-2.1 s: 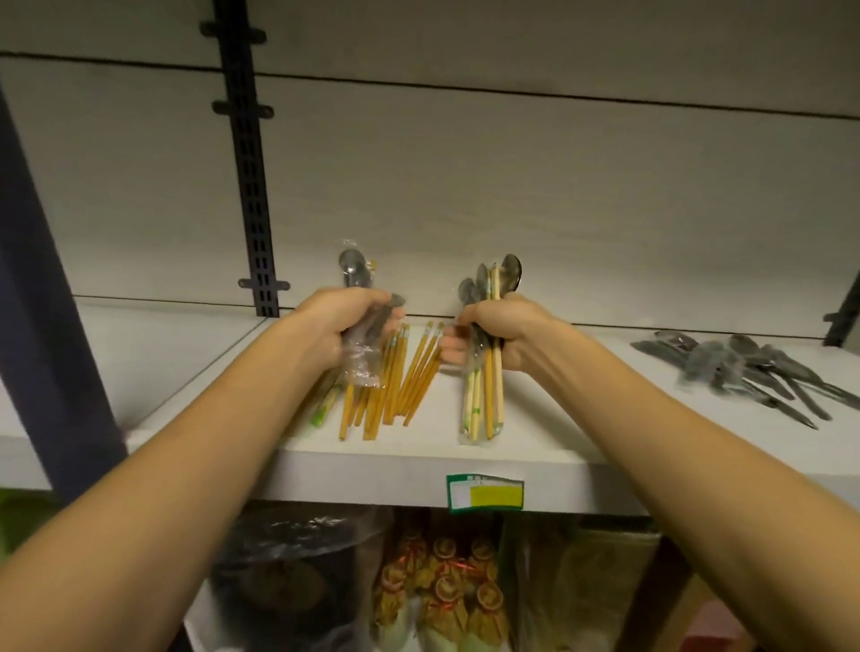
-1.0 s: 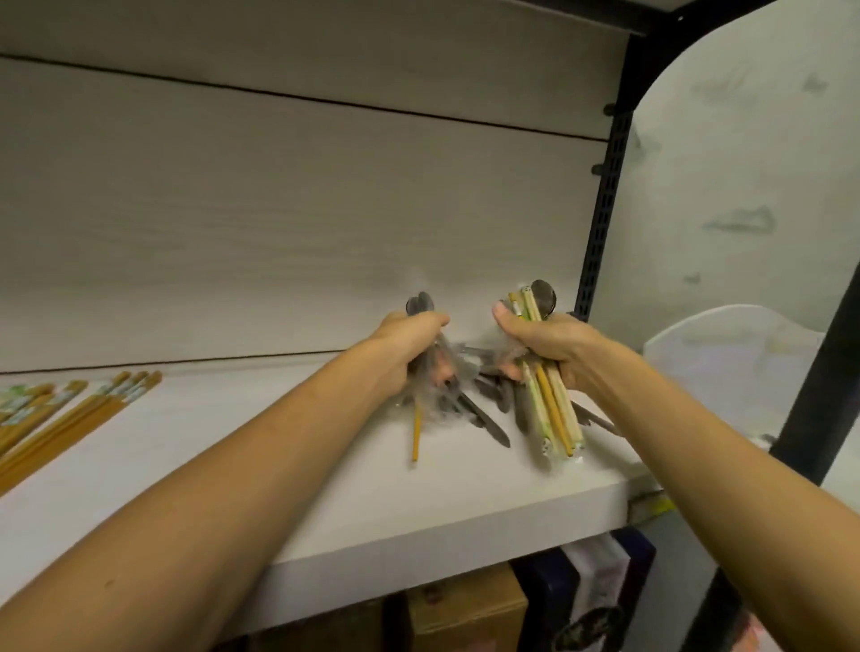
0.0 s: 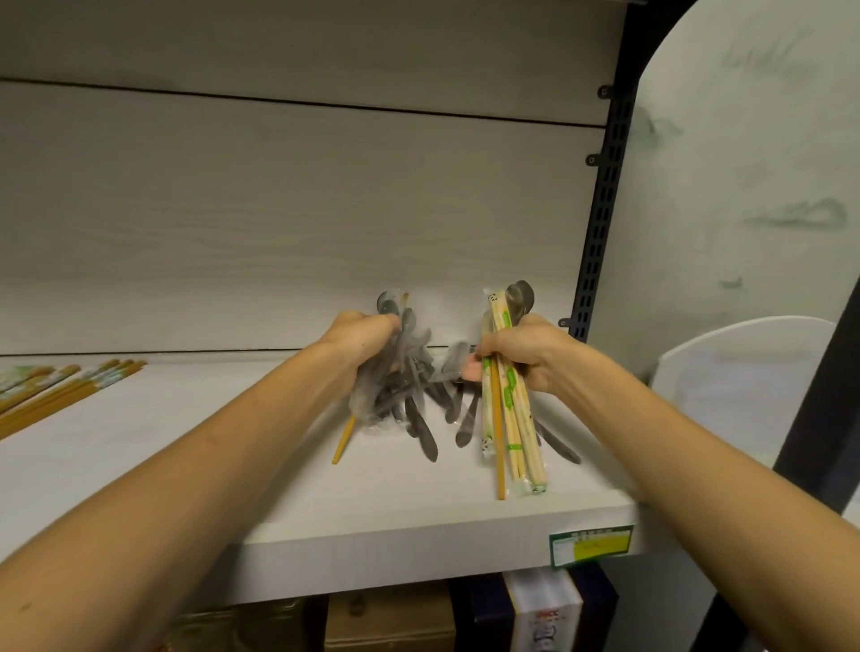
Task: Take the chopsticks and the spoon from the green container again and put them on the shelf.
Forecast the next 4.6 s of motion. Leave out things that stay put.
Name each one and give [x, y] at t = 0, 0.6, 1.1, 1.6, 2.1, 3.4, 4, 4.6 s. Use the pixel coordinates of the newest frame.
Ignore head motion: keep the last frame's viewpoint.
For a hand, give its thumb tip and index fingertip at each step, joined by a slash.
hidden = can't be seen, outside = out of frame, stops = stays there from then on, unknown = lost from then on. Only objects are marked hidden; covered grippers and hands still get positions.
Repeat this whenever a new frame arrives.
bunch of wrapped dark spoons: [390, 363] [392, 375] [394, 386] stops
orange-handled paintbrush: [352, 423] [342, 414] [326, 412] [309, 417] [362, 378] [360, 385] hidden hidden
bundle of wrapped chopsticks: [509, 397] [494, 391] [494, 391] [486, 392] [457, 371] [359, 385] [275, 370] [114, 319]
small bunch of dark spoons: [519, 304] [503, 308] [488, 302] [478, 302] [449, 294] [453, 331] [417, 387] hidden
left hand: [397, 331]/[399, 340] [391, 317]/[394, 339] [405, 343]/[377, 337] [367, 343]/[371, 344] [379, 322]/[387, 327] [395, 345]/[391, 338] [321, 291]/[333, 304] outside
right hand: [476, 359]/[487, 334] [454, 346]/[469, 340] [447, 340]/[457, 340] [434, 345]/[447, 337] [430, 312]/[431, 316] [440, 331]/[444, 330] [321, 265]/[328, 293] [139, 238]/[104, 243]

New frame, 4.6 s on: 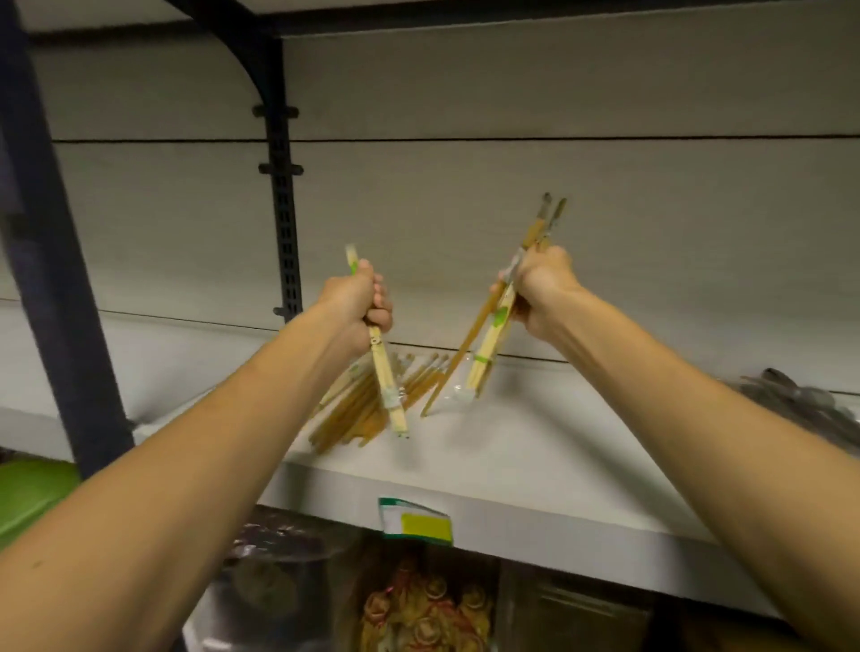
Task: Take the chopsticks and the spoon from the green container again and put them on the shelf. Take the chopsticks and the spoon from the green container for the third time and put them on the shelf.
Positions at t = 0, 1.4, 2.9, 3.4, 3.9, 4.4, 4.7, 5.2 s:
bundle of wrapped chopsticks: [494, 323] [431, 406] hidden hidden [406, 447] hidden hidden hidden
left hand: [367, 265]/[381, 282] [329, 362]/[337, 359] [320, 355]/[331, 357] [294, 370]/[307, 349] outside outside outside outside
right hand: [527, 259]/[513, 262] [427, 356]/[427, 361] [373, 340]/[380, 362] [360, 358]/[390, 330] [11, 650]/[42, 552] outside outside outside/[24, 515]

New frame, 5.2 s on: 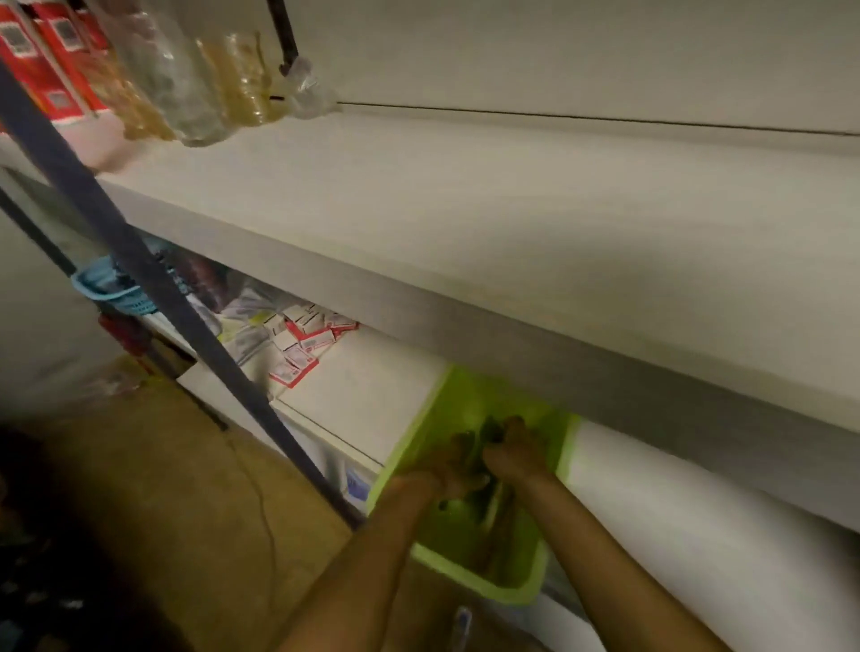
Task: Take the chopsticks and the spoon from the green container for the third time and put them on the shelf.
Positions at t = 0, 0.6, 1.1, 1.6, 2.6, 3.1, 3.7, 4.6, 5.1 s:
handful of wrapped dark spoons: [477, 457] [483, 447] [485, 448] [470, 437] [674, 606] hidden hidden hidden hidden
bundle of wrapped chopsticks and brushes: [494, 504] [486, 519] [484, 502] [477, 484] outside hidden hidden hidden hidden
left hand: [490, 474]/[469, 436] [469, 463]/[466, 445] [474, 465]/[479, 458] [486, 429]/[482, 419] outside/[722, 629] unknown
right hand: [487, 442]/[503, 429] [494, 479]/[527, 453] [474, 463]/[493, 468] [490, 433]/[491, 427] outside unknown

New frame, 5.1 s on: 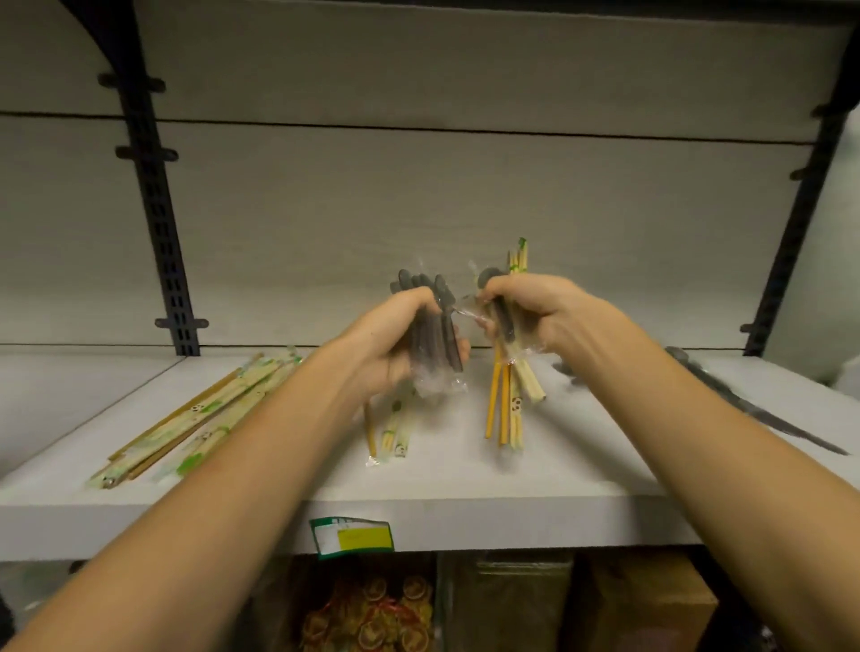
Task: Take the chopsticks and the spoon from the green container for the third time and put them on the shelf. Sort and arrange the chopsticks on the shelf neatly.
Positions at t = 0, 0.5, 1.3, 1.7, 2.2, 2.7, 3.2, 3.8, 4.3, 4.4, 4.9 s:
handful of wrapped dark spoons: [431, 329] [600, 356] [601, 373] [598, 373] [590, 380] [599, 376] stops
bundle of wrapped chopsticks and brushes: [512, 350] [711, 376] [707, 386] [696, 381] [702, 366] [712, 362] [572, 324] [356, 393] [345, 405] [345, 405] [328, 403]
pile of orange-handled paintbrushes: [297, 409] [297, 409] [297, 409] [297, 409] [297, 409] [297, 409] [297, 409] [297, 409] [297, 409] [297, 409] [275, 419]
left hand: [436, 318]/[449, 322] [626, 353]/[624, 341] [618, 332]/[611, 339] [603, 341]/[604, 344] [582, 344]/[582, 344] [564, 343]/[534, 331] [440, 342]/[434, 343] [244, 370]/[248, 373] [254, 392]/[262, 388] [253, 394]/[266, 382] [272, 423]/[294, 384]
right hand: [478, 307]/[483, 304] [674, 325]/[678, 322] [661, 333]/[666, 340] [666, 347]/[665, 345] [666, 332]/[666, 334] [691, 312]/[686, 325] [545, 263]/[548, 271] [339, 343]/[350, 349] [365, 351]/[375, 340] [352, 366]/[363, 354] [290, 411]/[310, 365]

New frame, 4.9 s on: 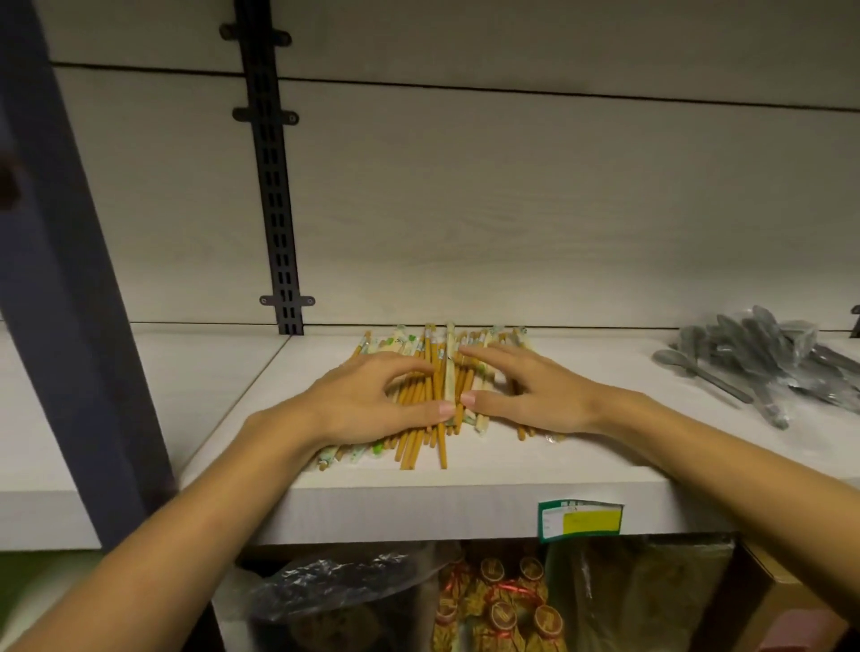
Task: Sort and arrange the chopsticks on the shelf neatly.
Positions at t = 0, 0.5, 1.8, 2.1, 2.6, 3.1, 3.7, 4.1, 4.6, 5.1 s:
few wrapped chopstick pairs: [370, 383] [356, 385] [349, 356] [368, 364] [377, 340] [368, 354] [353, 354] [350, 357] [335, 350] [328, 349]
several wrapped chopstick pairs: hidden hidden [506, 415] [506, 415] [506, 415] [539, 393] [541, 365] [516, 376] [505, 382] [534, 354]
left hand: [461, 404]/[446, 363] [423, 406]/[426, 377] [344, 341]/[358, 337] [383, 378]/[365, 349] [388, 346]/[380, 330] [371, 381]/[367, 341] [347, 379]/[342, 358] [349, 383]/[342, 365] [332, 378]/[327, 361] [332, 373]/[328, 361]
right hand: [462, 391]/[452, 344] [460, 390]/[441, 379] [477, 387]/[471, 387] [474, 382]/[469, 378] [473, 384]/[478, 379] [523, 387]/[525, 368] [507, 358]/[514, 366] [475, 393]/[489, 385] [483, 397]/[486, 378] [487, 345]/[513, 353]

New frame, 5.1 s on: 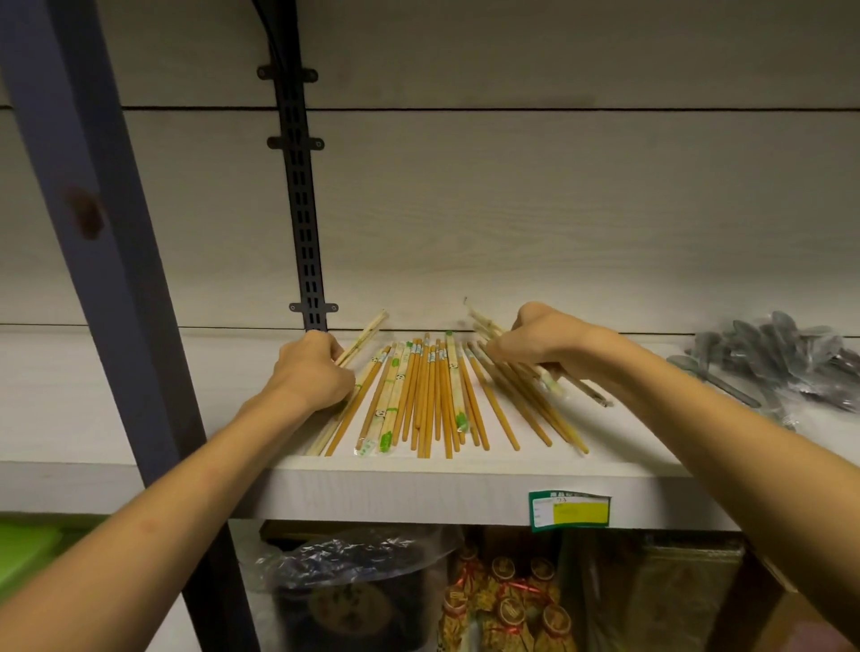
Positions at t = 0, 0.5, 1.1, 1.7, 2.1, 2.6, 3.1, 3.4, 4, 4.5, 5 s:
few wrapped chopstick pairs: [349, 352] [365, 358] [368, 353] [381, 355] [378, 357] [383, 362] [360, 368] [360, 360] [394, 359] [373, 366] [355, 360]
several wrapped chopstick pairs: [531, 356] [561, 360] [546, 362] [544, 368] [541, 366] [485, 376] [501, 372] [532, 358] [576, 361] [584, 372] [510, 359]
left hand: [350, 373]/[347, 362] [362, 384]/[349, 370] [383, 336]/[364, 326] [397, 386]/[378, 353] [405, 387]/[379, 358] [395, 387]/[379, 359] [357, 388]/[359, 364] [370, 380]/[352, 359] [405, 378]/[388, 365] [399, 396]/[375, 387] [372, 348]/[357, 355]
right hand: [491, 349]/[515, 356] [528, 370]/[534, 361] [532, 380]/[533, 362] [534, 390]/[539, 373] [509, 368]/[535, 368] [451, 385]/[466, 388] [459, 368]/[480, 371] [478, 347]/[503, 355] [540, 357]/[552, 359] [554, 377]/[567, 371] [473, 364]/[488, 359]

